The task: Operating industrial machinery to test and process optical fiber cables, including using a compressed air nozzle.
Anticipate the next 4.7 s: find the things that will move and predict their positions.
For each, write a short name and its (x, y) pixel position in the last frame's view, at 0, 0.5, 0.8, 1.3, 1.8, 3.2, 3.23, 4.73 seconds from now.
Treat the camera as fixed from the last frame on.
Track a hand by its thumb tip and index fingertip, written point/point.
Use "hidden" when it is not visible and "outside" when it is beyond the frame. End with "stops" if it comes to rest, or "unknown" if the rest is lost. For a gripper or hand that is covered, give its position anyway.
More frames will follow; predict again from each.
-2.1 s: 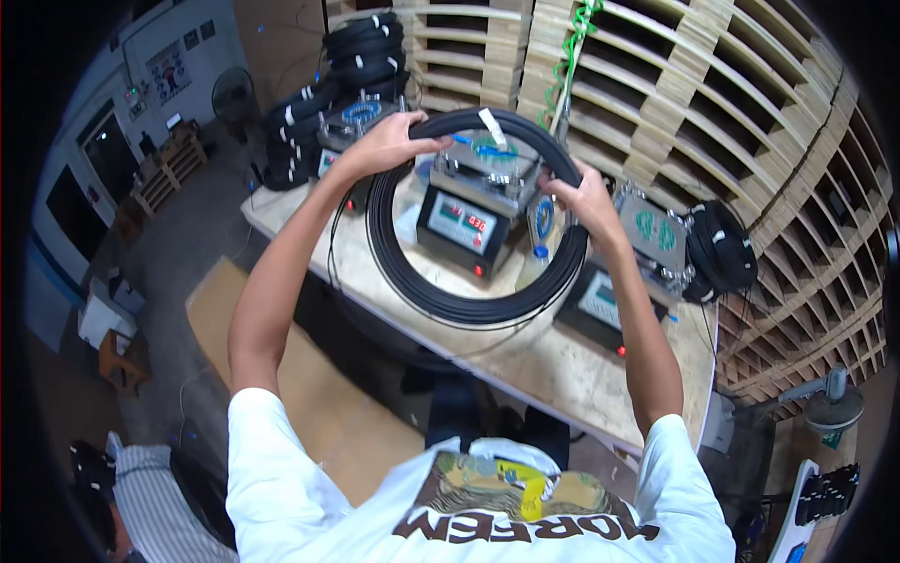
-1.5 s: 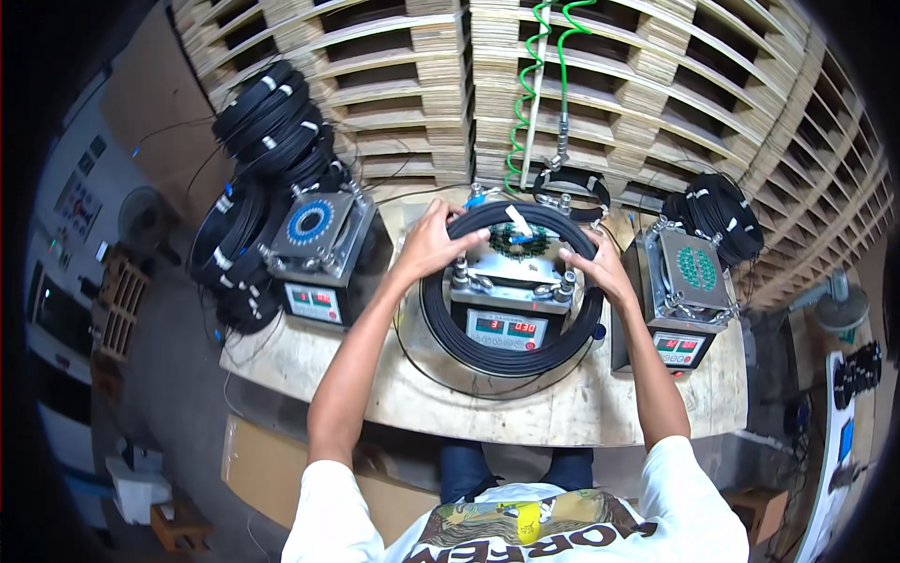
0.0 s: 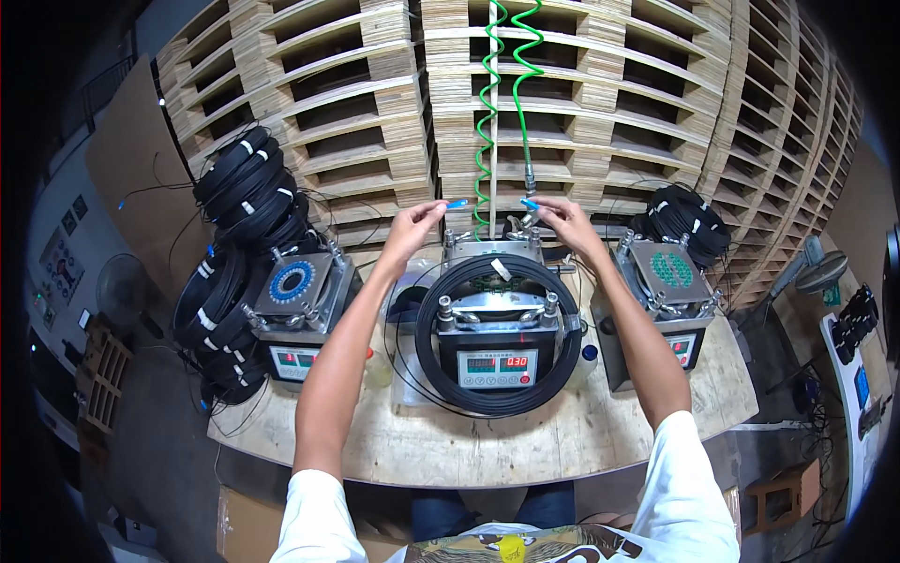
left hand: (442, 207)/(448, 203) (457, 213)/(456, 211) (463, 238)/(463, 233) (459, 240)/(457, 237) (460, 237)/(458, 233) (480, 252)/(476, 246) (481, 252)/(476, 245) (493, 237)/(488, 250)
right hand: (537, 211)/(528, 200) (519, 222)/(511, 214) (514, 250)/(509, 246) (504, 247)/(505, 242) (506, 257)/(505, 246) (518, 254)/(509, 247) (517, 254)/(509, 247) (542, 219)/(537, 220)

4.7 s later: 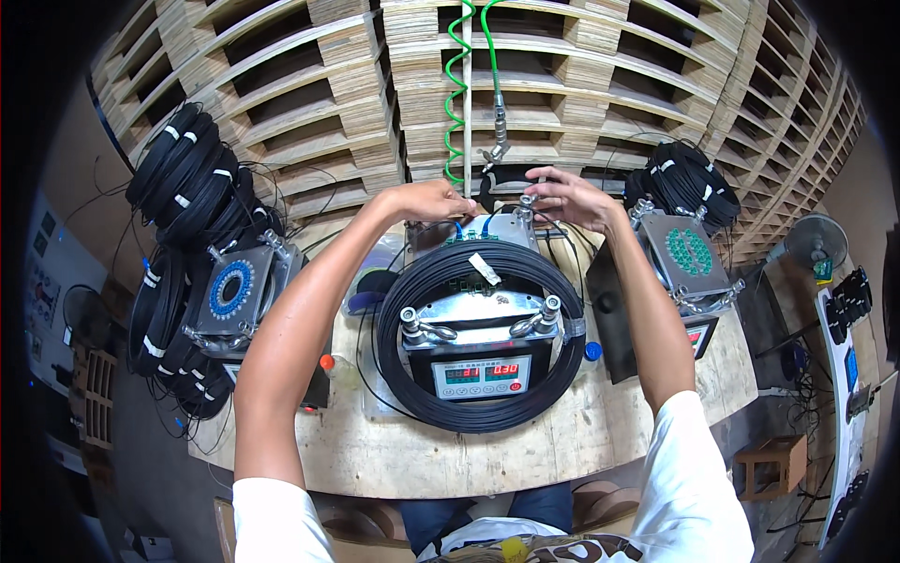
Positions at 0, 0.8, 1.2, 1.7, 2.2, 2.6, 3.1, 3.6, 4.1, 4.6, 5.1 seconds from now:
left hand: (476, 205)/(470, 219) (483, 190)/(474, 212) (419, 173)/(436, 185) (400, 191)/(401, 184) (400, 183)/(398, 195) (410, 194)/(413, 192) (446, 304)/(432, 272) (421, 339)/(417, 327) (398, 339)/(394, 333) (411, 348)/(395, 330) (399, 335)/(394, 333)
right hand: (539, 181)/(531, 181) (533, 192)/(527, 179) (521, 220)/(539, 177) (519, 221)/(539, 180) (524, 218)/(542, 185) (526, 218)/(542, 190) (543, 201)/(561, 168) (569, 289)/(568, 268) (536, 331)/(528, 301) (535, 338)/(528, 307) (549, 336)/(554, 324)

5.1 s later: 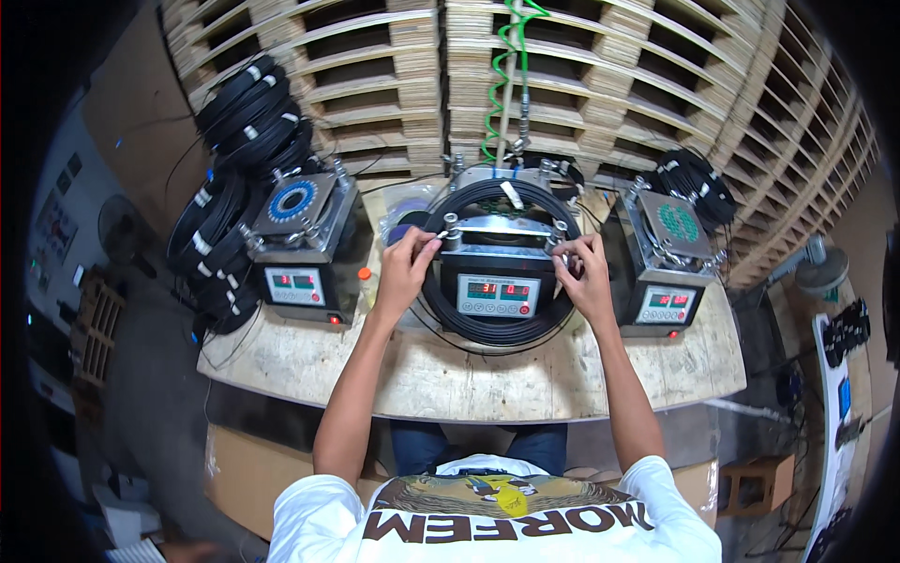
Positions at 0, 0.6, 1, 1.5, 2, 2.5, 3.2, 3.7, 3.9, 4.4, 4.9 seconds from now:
left hand: (436, 243)/(431, 243) (432, 243)/(429, 244) (433, 241)/(429, 243) (434, 239)/(431, 240) (436, 240)/(432, 241) (430, 245)/(426, 239) (430, 243)/(425, 242) (415, 151)/(414, 164) (437, 145)/(434, 164) (441, 154)/(441, 154) (432, 151)/(439, 168)
right hand: (555, 262)/(559, 253) (573, 248)/(581, 243) (567, 250)/(576, 250) (555, 267)/(572, 257) (520, 305)/(529, 287) (530, 299)/(538, 289) (572, 248)/(578, 249) (587, 170)/(583, 178) (555, 158)/(549, 164) (553, 157)/(550, 170) (559, 169)/(560, 169)

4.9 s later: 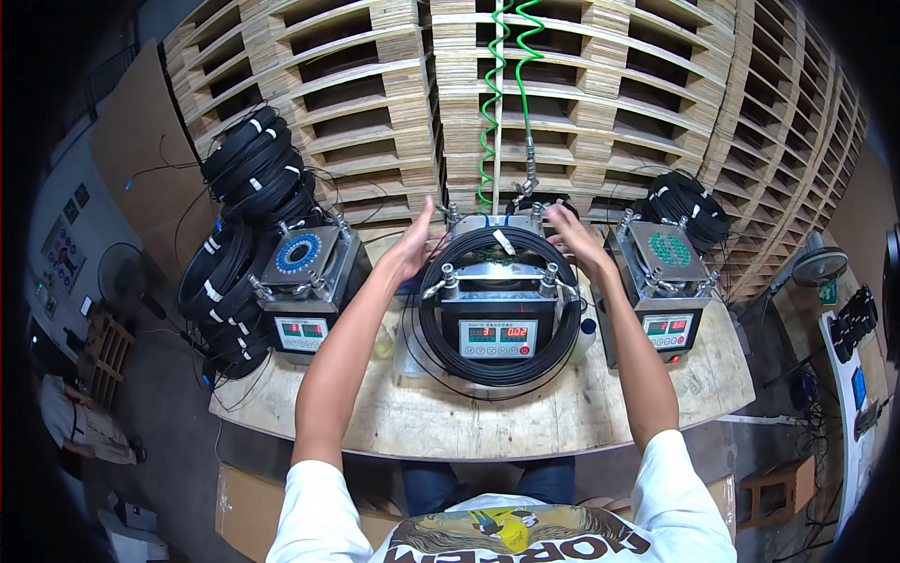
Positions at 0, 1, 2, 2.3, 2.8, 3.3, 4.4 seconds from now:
left hand: (427, 201)/(436, 217) (455, 206)/(464, 211) (453, 215)/(439, 203) (453, 215)/(439, 204) (452, 216)/(435, 207) (455, 216)/(436, 209) (457, 213)/(442, 209)

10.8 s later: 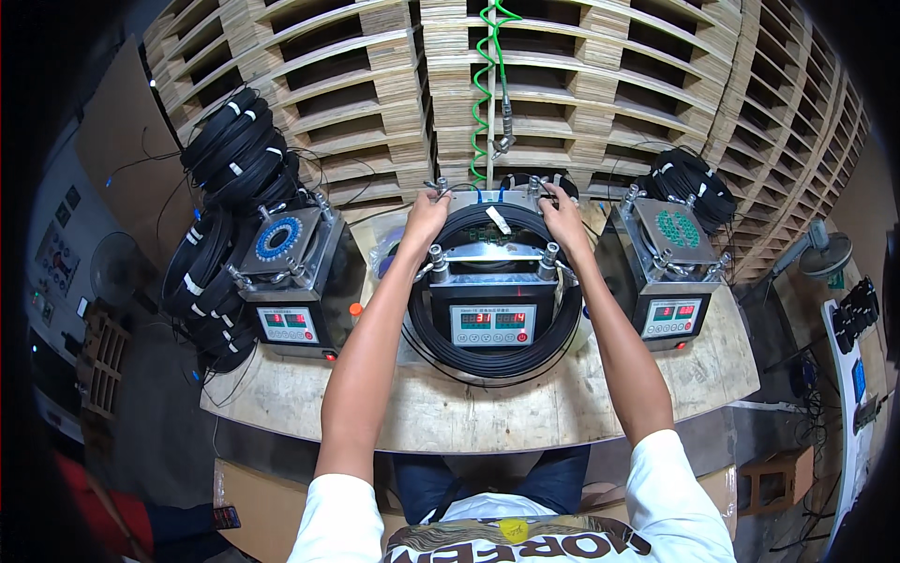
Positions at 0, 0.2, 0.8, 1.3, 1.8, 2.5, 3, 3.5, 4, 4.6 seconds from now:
left hand: (448, 192)/(435, 193) (446, 194)/(431, 192) (444, 193)/(416, 183) (444, 193)/(430, 188) (439, 197)/(431, 191) (443, 195)/(433, 190) (443, 192)/(415, 183) (446, 194)/(431, 190) (444, 196)/(428, 189) (446, 196)/(423, 186)

